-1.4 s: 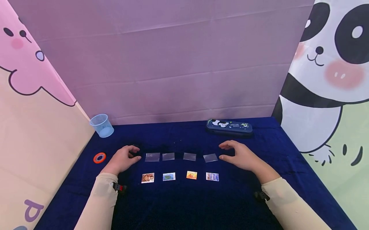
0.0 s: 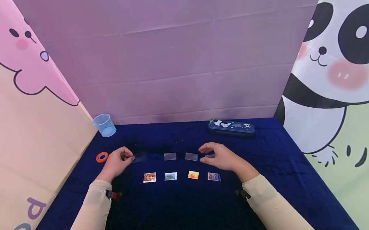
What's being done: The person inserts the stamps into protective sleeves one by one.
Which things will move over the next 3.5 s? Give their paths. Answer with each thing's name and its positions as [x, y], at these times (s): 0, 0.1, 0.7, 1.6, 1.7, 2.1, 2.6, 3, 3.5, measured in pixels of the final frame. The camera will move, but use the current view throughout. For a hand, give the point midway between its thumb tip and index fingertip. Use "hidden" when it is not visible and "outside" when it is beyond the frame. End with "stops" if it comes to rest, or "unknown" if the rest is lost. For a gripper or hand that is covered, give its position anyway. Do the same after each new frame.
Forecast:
clear plastic sleeve: [139, 157] [137, 157] [131, 156] [125, 154] [123, 154] [118, 153] stops
left hand: [142, 156] [140, 155] [135, 155] [129, 153] [127, 153] [122, 152] stops
right hand: [206, 153] [203, 154] [190, 158] [172, 167] [171, 168] [164, 170] stops

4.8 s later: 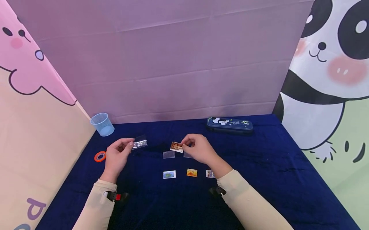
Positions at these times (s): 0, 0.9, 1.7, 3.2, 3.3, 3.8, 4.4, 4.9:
clear plastic sleeve: [139, 142] [166, 130] [176, 133] stops
brown and red stamp: [177, 147] [193, 132] [196, 129] [189, 132] [189, 132] stops
left hand: [142, 141] [168, 129] [178, 133] stops
right hand: [189, 145] [204, 129] [207, 126] [202, 130] [201, 131] stops

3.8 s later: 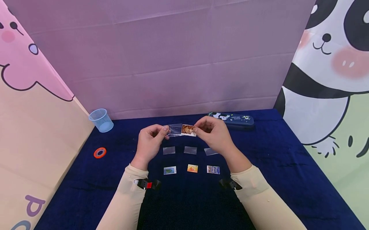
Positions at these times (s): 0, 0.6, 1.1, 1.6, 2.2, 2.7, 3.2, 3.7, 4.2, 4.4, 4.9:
clear plastic sleeve: [175, 130] [175, 130] [175, 130] [176, 131] [179, 132] [179, 132] [180, 133] stops

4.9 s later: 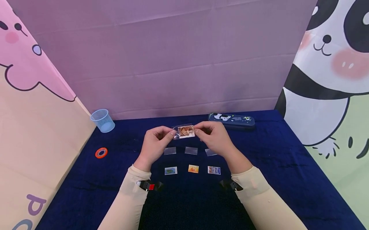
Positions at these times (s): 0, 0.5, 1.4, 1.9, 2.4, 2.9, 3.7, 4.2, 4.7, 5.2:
clear plastic sleeve: [183, 132] [184, 132] [183, 133] [184, 134] [184, 134] [184, 134] [182, 133] [174, 129] [160, 127] [152, 130]
brown and red stamp: [186, 132] [185, 132] [184, 133] [185, 134] [184, 134] [184, 134] [182, 133] [174, 129] [159, 127] [152, 131]
left hand: [182, 132] [183, 133] [183, 132] [184, 133] [184, 133] [184, 133] [183, 133] [175, 129] [161, 127] [155, 130]
right hand: [200, 129] [200, 131] [199, 131] [199, 133] [199, 133] [199, 134] [198, 133] [197, 133] [196, 137] [187, 148]

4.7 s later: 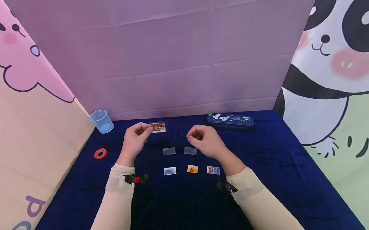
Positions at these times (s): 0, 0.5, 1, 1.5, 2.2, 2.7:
clear plastic sleeve: [159, 127] [151, 130] [147, 138] [148, 143] [148, 148] [148, 150]
brown and red stamp: [158, 127] [151, 131] [147, 138] [148, 144] [147, 149] [147, 150]
left hand: [160, 128] [154, 131] [151, 137] [151, 142] [151, 147] [150, 148]
right hand: [195, 137] [186, 148] [183, 155] [181, 163] [181, 168] [180, 169]

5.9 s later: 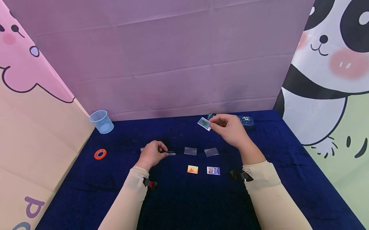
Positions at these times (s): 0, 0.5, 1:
clear plastic sleeve: [170, 152] [171, 148] [168, 141]
left hand: [176, 152] [175, 149] [171, 142]

